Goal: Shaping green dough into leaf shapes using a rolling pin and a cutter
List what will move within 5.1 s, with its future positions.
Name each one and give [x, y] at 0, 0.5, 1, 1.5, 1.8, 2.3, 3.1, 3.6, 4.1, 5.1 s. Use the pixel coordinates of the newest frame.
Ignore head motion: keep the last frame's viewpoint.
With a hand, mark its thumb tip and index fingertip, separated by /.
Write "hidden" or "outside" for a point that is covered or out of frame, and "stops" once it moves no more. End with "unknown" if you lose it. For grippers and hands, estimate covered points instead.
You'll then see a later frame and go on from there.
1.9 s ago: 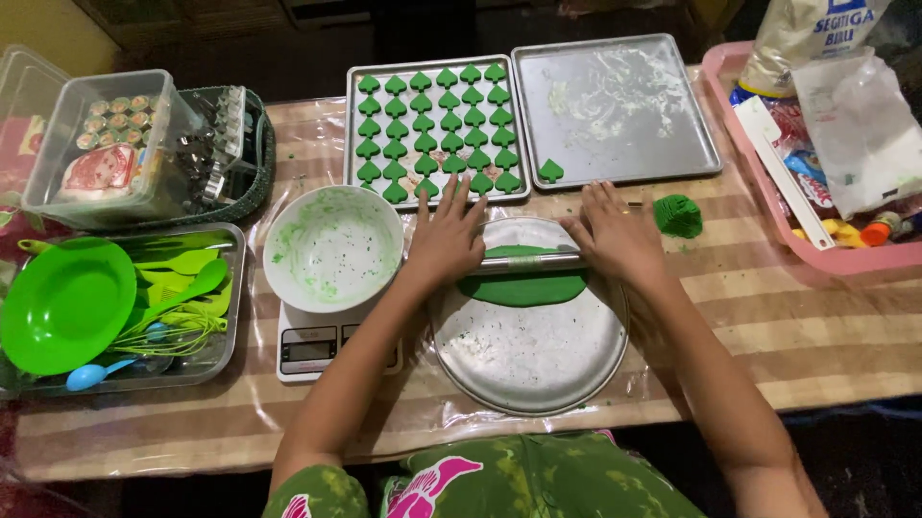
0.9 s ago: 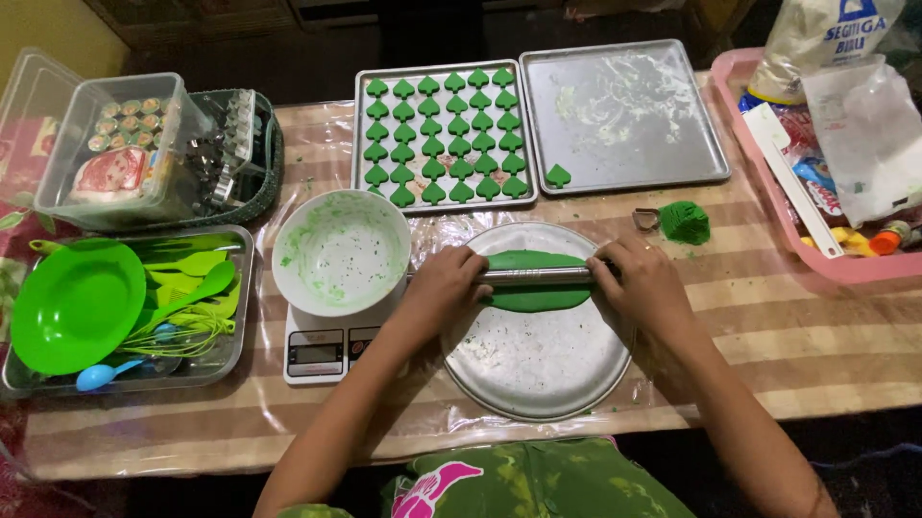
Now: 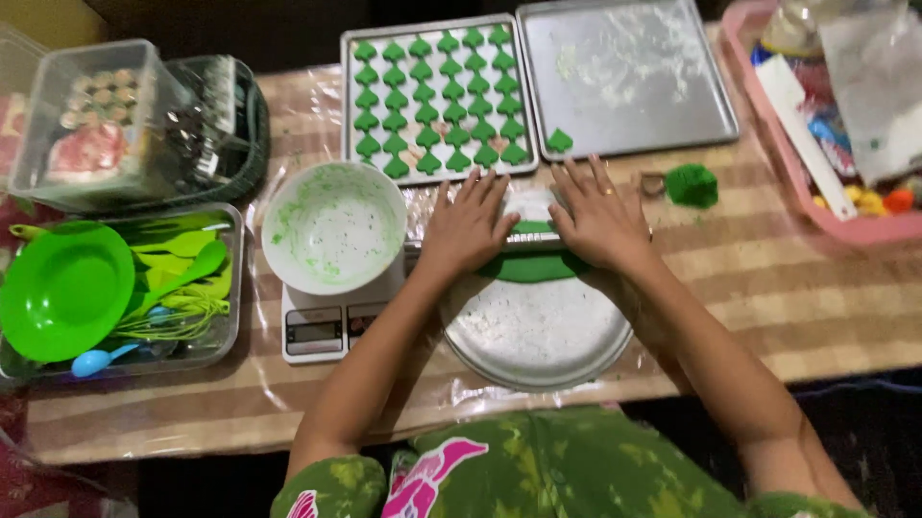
steel rolling pin: [529, 242] [531, 256] [528, 257] [531, 266] [529, 238] [531, 276] [532, 259] [528, 232] [529, 265] [532, 286]
left hand: [517, 214]/[508, 178] [515, 243]/[509, 205] [514, 238]/[504, 203] [525, 268]/[502, 223] [517, 185]/[496, 151] [520, 292]/[496, 240] [515, 247]/[505, 207] [497, 184]/[497, 148] [523, 272]/[510, 222] [507, 303]/[502, 256]
right hand: [552, 207]/[554, 171] [553, 237]/[564, 191] [547, 237]/[568, 184] [547, 261]/[570, 205] [538, 194]/[566, 145] [540, 295]/[569, 222] [530, 257]/[563, 192] [536, 185]/[563, 134] [546, 243]/[583, 186] [559, 294]/[582, 234]

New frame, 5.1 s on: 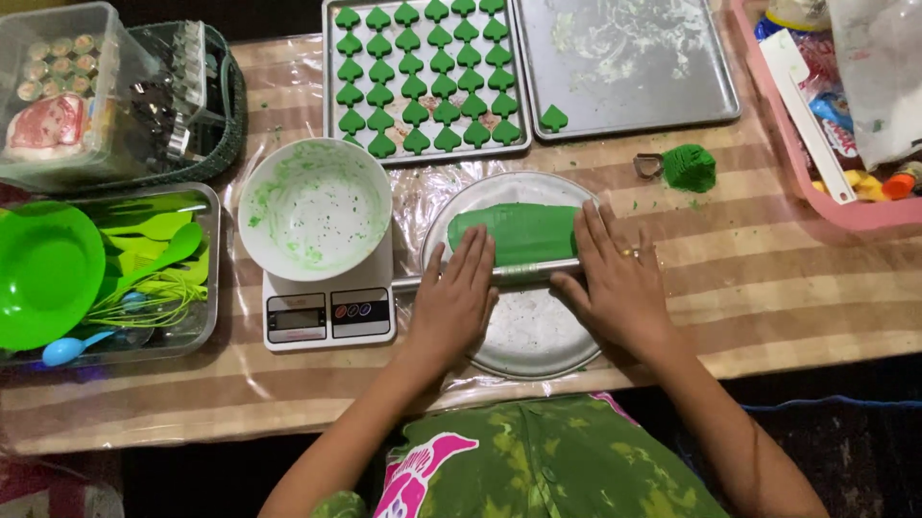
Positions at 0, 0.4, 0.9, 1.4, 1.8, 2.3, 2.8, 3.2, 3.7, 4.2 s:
steel rolling pin: [521, 272] [533, 267] [821, 81] [813, 128] stops
flat sheet of green dough: [516, 236] [516, 236] [516, 236] [516, 236] [516, 236] [527, 243] [544, 242] [581, 229] [518, 254] [525, 263]
left hand: [497, 289]/[491, 240] [499, 272]/[512, 254] [487, 260]/[496, 226] [511, 233]/[521, 196] [512, 224]/[526, 210] [536, 223]/[529, 212] [541, 229]/[542, 220] [553, 252]/[557, 220] [490, 245]/[483, 210] [521, 268]/[512, 239]
right hand: [551, 279]/[575, 216] [571, 287]/[574, 257] [812, 177]/[849, 147] [816, 163]/[838, 134] [669, 201]/[666, 177] [634, 220]/[627, 194] [582, 249]/[586, 189] [617, 194]/[614, 168] [509, 189]/[497, 165] [542, 216]/[525, 190]

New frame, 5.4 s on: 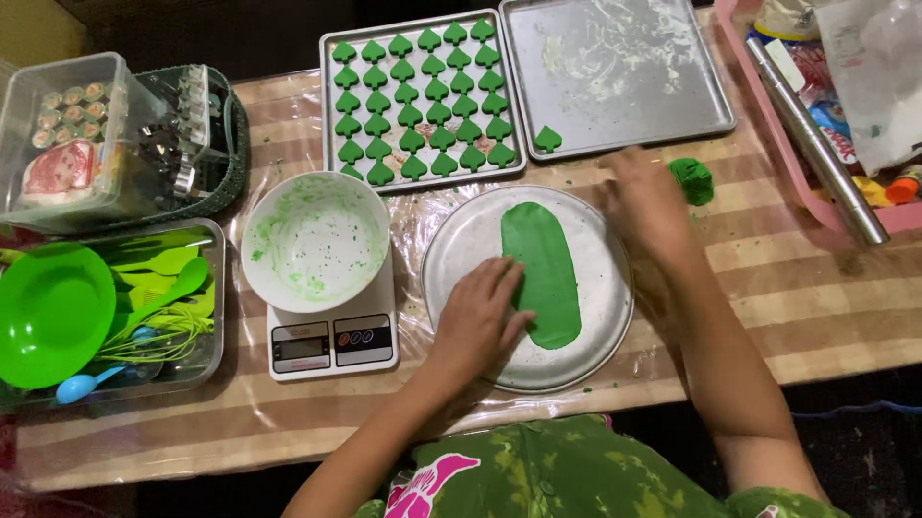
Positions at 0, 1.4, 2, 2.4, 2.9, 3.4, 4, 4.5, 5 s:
small metal leaf cutter: hidden [517, 226] [515, 225] [515, 224] [514, 226] [514, 226] [518, 227] [514, 228] [551, 217]
left hand: [535, 316]/[523, 268] [504, 248]/[501, 215] [503, 236]/[499, 225] [498, 236]/[498, 220] [502, 246]/[511, 227] [503, 250]/[509, 230] [498, 241]/[498, 221] [500, 242]/[499, 227] [499, 243]/[500, 229]
right hand: [603, 194]/[608, 176] [539, 235]/[537, 207] [536, 229]/[534, 213] [535, 227]/[530, 206] [526, 236]/[524, 218] [528, 240]/[528, 223] [523, 241]/[527, 215] [516, 240]/[525, 217] [555, 223]/[561, 206]

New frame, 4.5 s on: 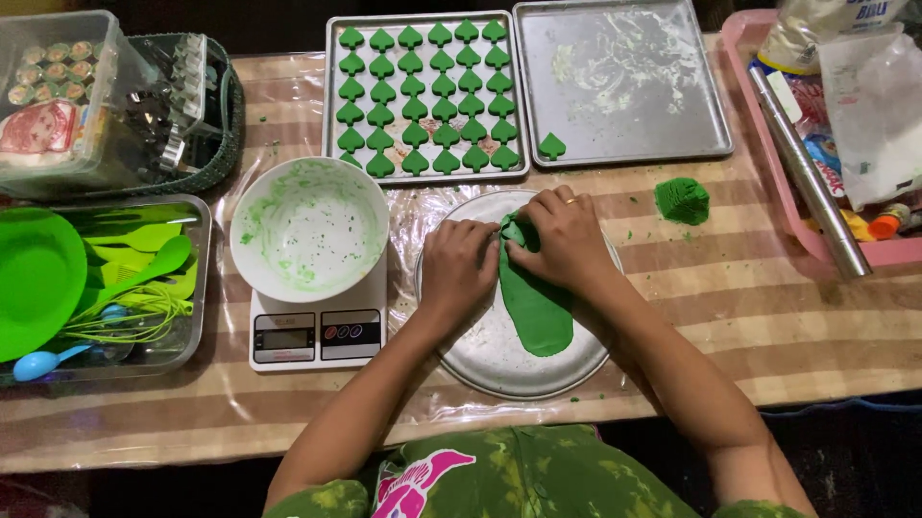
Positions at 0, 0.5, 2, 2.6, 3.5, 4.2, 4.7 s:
small metal leaf cutter: [514, 230] [552, 223] [545, 233] stops
left hand: [497, 244]/[497, 229] [496, 245]/[498, 231] [494, 246]/[498, 231] [494, 247]/[497, 232] [526, 262]/[533, 238] [521, 261]/[532, 238] [531, 262]/[546, 242]
right hand: [513, 243]/[524, 221] [553, 229]/[560, 212] [540, 244]/[557, 226] [538, 242]/[555, 223] [563, 240]/[557, 228] [563, 241]/[557, 231] [562, 236]/[544, 218]

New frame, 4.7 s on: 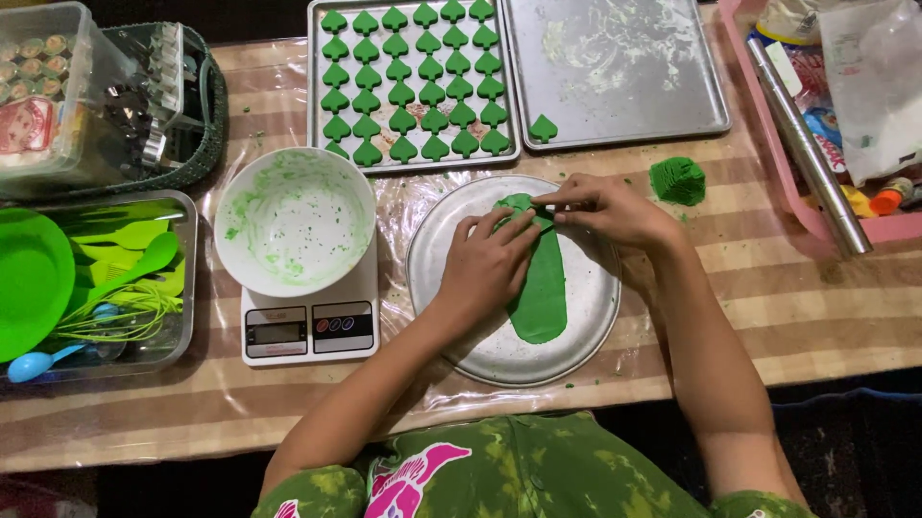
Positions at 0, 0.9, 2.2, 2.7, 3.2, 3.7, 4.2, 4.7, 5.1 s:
green dough leaf: [510, 220] [510, 220] [510, 220] [514, 220] [524, 207] [537, 189] [583, 110] [572, 126] [570, 127]
small green dough scrap: hidden [518, 201] [566, 170] [602, 177] stops
left hand: [525, 250]/[541, 228] [538, 262]/[538, 232] [516, 188]/[521, 172] [505, 210]/[501, 206] [508, 223]/[512, 217] [518, 193]/[527, 179] [491, 286]/[499, 264] [488, 289]/[501, 275] [487, 289]/[501, 276]
right hand: [556, 222]/[538, 204] [556, 227]/[541, 212] [578, 166]/[572, 155] [603, 163]/[595, 152] [601, 164]/[591, 153] [539, 193]/[538, 170] [586, 118]/[581, 92] [577, 120]/[575, 113] [579, 122]/[575, 118]

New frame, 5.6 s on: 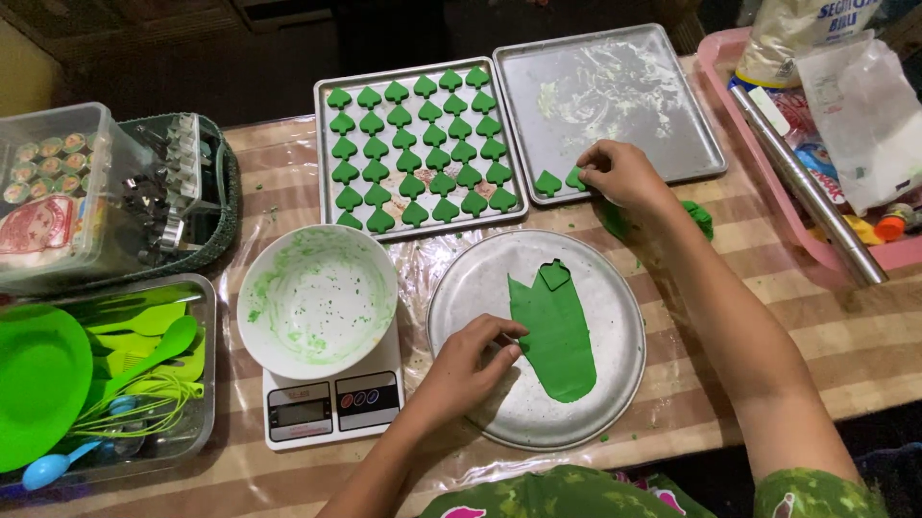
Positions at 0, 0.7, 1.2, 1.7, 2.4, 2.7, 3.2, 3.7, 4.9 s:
left hand: [516, 349]/[527, 333] [517, 348]/[525, 332] [517, 348]/[526, 332] [517, 349]/[525, 332] [523, 301]/[529, 279] [541, 287]/[540, 264] [540, 280]/[543, 273] [538, 271]/[548, 260] [549, 278]/[565, 259]
right hand: [582, 174]/[581, 170] [580, 179]/[578, 164] [582, 180]/[578, 167] [581, 187]/[579, 168] [566, 276]/[559, 262] [563, 272]/[557, 256] [561, 272]/[558, 261] [573, 274]/[569, 265] [559, 285]/[552, 265]

